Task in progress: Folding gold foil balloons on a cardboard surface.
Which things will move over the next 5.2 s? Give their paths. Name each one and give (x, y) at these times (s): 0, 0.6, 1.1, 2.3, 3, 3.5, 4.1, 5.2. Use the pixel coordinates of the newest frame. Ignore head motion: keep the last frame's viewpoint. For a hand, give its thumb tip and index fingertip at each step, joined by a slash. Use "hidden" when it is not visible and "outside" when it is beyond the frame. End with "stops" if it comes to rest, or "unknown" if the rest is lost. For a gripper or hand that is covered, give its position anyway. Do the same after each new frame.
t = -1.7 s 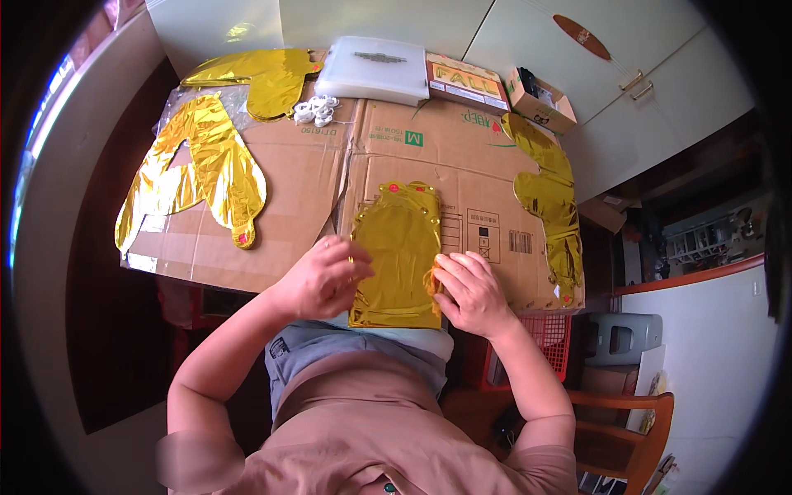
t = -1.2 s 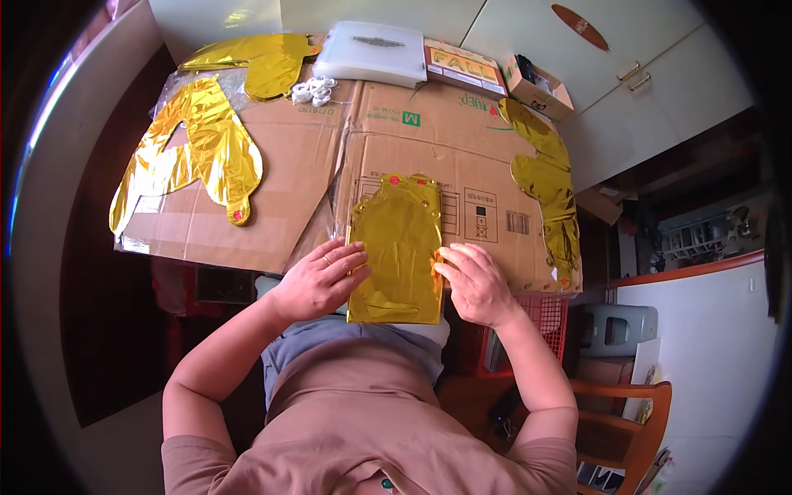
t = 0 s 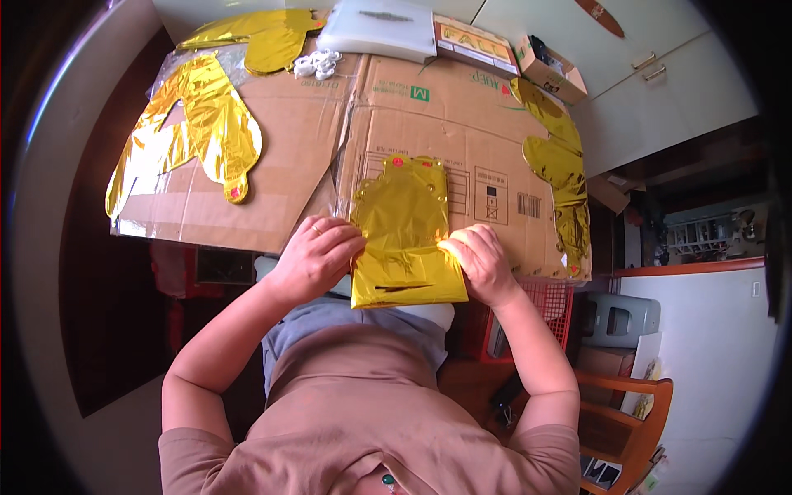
gold foil balloon: (405, 235) (407, 229) (413, 199) (405, 197) (404, 199) stops
left hand: (351, 254)/(364, 237) (353, 246)/(364, 233) (355, 227)/(351, 212) (353, 225)/(349, 204) (353, 226)/(350, 186) (354, 228)/(351, 182) (353, 235)/(351, 180) (350, 234)/(339, 175)
right hand: (453, 252)/(447, 238) (452, 244)/(453, 234) (450, 230)/(459, 234) (442, 234)/(453, 245) (444, 230)/(454, 244) (444, 241)/(454, 246) stops

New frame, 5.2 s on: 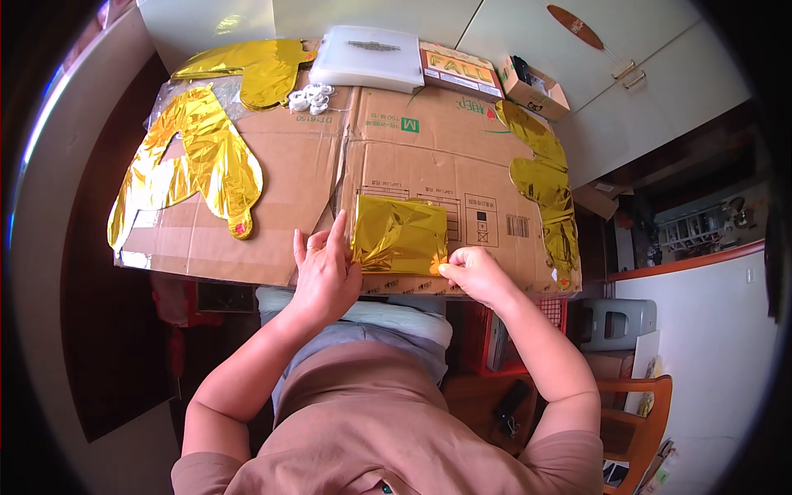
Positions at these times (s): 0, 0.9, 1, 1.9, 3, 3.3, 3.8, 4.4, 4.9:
left hand: (351, 265)/(338, 211) (422, 266)/(418, 219) (422, 267)/(417, 220) (406, 253)/(416, 224) (424, 251)/(439, 231) (400, 220)/(414, 200) (361, 249)/(348, 193) (351, 285)/(350, 256) (349, 282)/(343, 262)

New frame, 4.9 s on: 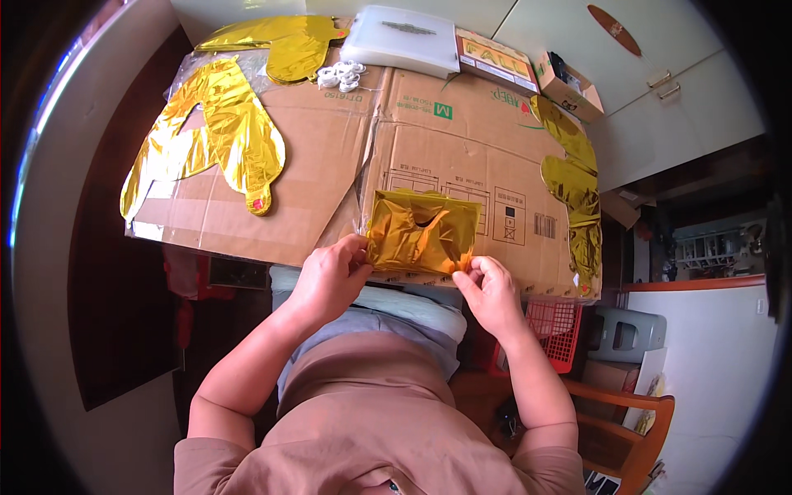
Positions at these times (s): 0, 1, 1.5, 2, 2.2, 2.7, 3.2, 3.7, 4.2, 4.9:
left hand: (368, 268)/(362, 246) (363, 267)/(361, 241) (361, 268)/(360, 233) (358, 270)/(355, 218) (358, 269)/(355, 217) (358, 270)/(356, 219) (358, 270)/(357, 217) (377, 270)/(378, 220) (375, 271)/(369, 226) (375, 271)/(370, 228)
right hand: (457, 274)/(468, 268) (457, 271)/(469, 276) (456, 272)/(465, 278) (454, 277)/(458, 277) (453, 278)/(457, 274) (451, 277)/(455, 274) (450, 281)/(450, 281) (472, 284)/(467, 284) (467, 280)/(462, 288) (465, 277)/(458, 285)

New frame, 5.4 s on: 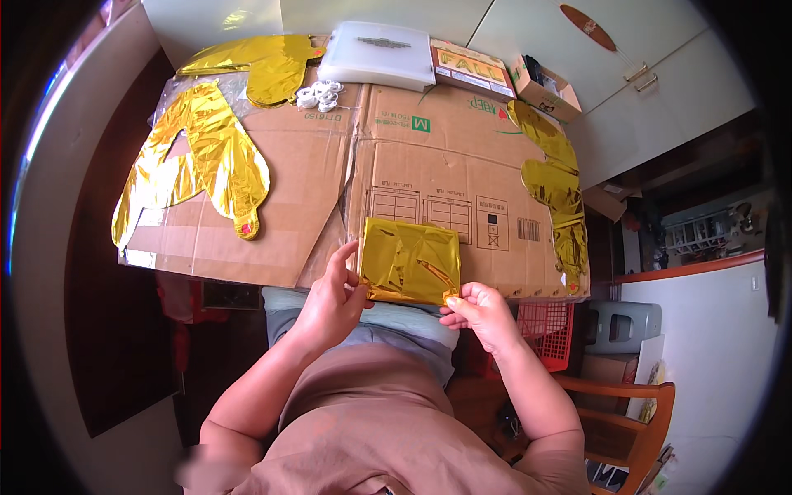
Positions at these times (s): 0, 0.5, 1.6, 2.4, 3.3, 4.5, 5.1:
gold foil balloon: (411, 261) (409, 259) (408, 230) stops
left hand: (364, 287)/(354, 244) (361, 286)/(353, 244) (359, 256)/(356, 216) (404, 263)/(401, 218) (414, 245)/(401, 197) (408, 253)/(395, 202) (405, 261)/(393, 204)
right hand: (449, 296)/(449, 298) (447, 296)/(448, 297) (451, 258)/(450, 264) (448, 256)/(446, 264) (447, 256)/(445, 265) (416, 238)/(436, 197) (430, 246)/(434, 208)

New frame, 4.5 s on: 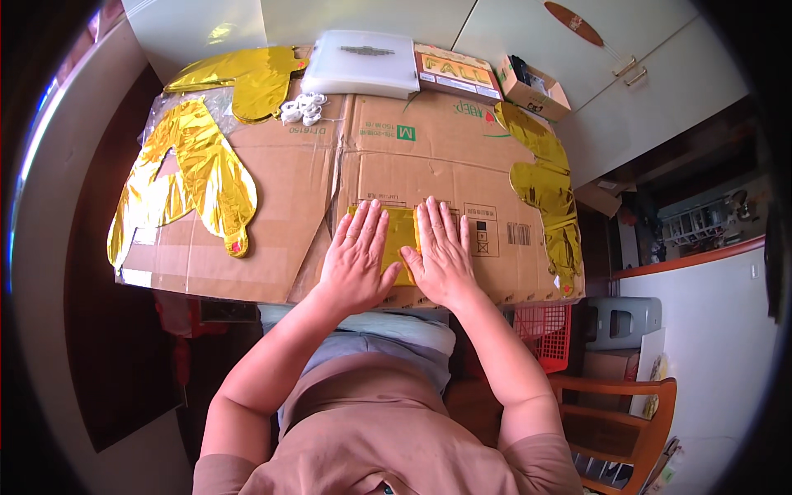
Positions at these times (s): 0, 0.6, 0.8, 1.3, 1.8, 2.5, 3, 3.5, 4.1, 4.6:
gold foil balloon: (397, 245) (397, 245) (395, 246) (390, 248) (385, 251) (377, 255) (379, 261) (384, 268) (389, 271) (401, 260)
left hand: (398, 263)/(383, 212) (394, 271)/(381, 215) (391, 284)/(374, 218) (368, 300)/(366, 249) (344, 298)/(348, 265) (337, 310)/(344, 291) (351, 306)/(360, 292) (344, 309)/(357, 298) (341, 306)/(354, 298) (371, 293)/(376, 280)
right hand: (406, 247)/(424, 205) (420, 255)/(422, 216) (418, 260)/(420, 220) (419, 264)/(424, 219) unknown

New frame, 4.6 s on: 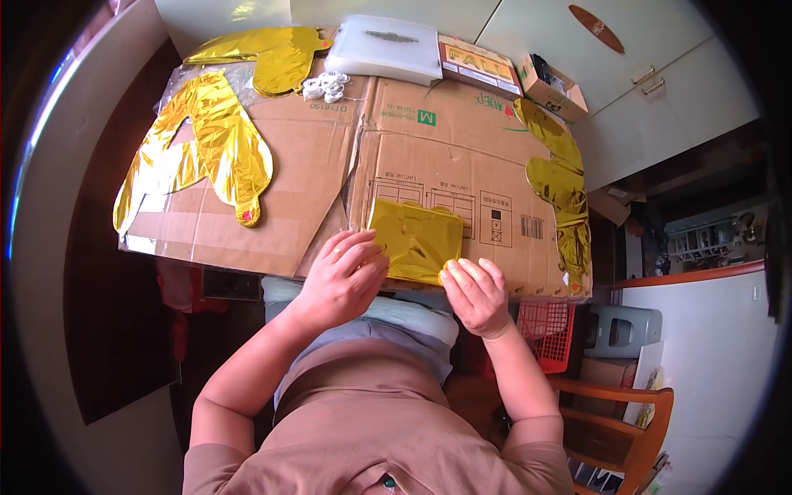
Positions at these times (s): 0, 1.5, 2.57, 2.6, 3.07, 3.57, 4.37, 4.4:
left hand: (381, 274)/(388, 260) (424, 259)/(407, 202) (418, 260)/(416, 210) (418, 260)/(416, 210) (419, 258)/(419, 212) (402, 254)/(405, 200) (386, 297)/(389, 261) (384, 298)/(388, 263)
right hand: (449, 284)/(446, 273) (428, 244)/(458, 205) (430, 242)/(464, 205) (432, 243)/(465, 206) (419, 247)/(446, 202) unknown

